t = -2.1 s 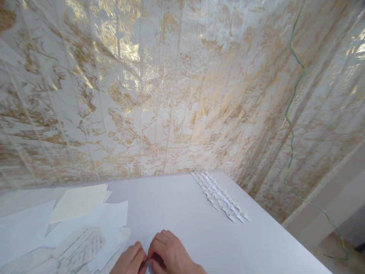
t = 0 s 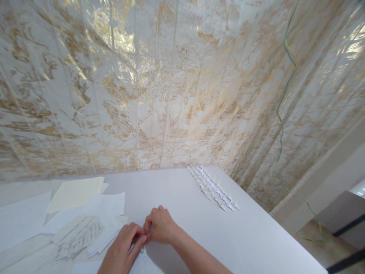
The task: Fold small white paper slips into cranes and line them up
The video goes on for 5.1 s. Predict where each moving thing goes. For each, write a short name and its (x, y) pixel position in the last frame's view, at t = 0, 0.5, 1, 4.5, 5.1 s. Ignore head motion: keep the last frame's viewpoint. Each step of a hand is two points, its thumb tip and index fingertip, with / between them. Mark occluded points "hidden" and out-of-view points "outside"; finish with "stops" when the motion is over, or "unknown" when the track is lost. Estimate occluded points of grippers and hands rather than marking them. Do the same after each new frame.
small folded white paper: (143, 245) (141, 243) (140, 230) stops
left hand: (145, 235)/(144, 240) (143, 232)/(141, 239) (146, 226)/(146, 228) unknown
right hand: (140, 244)/(144, 237) (141, 235)/(145, 237) (143, 229)/(148, 229) (143, 224)/(145, 230) (142, 223)/(146, 226)

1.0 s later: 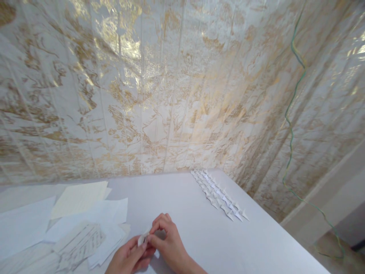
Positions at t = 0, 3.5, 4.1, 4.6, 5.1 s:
right hand: (146, 238)/(151, 238) (146, 233)/(148, 240) (145, 232)/(150, 235) stops

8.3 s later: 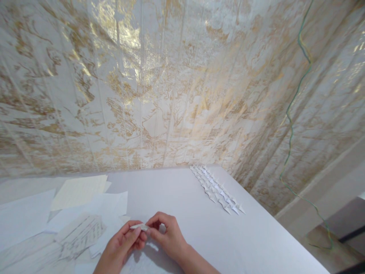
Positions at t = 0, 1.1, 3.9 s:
small folded white paper: (141, 228) (143, 231) (143, 236)
left hand: (142, 226)/(143, 227) (145, 230)/(145, 229) (143, 232)/(141, 239)
right hand: (145, 230)/(145, 231) (152, 227)/(148, 229) (143, 231)/(145, 233)

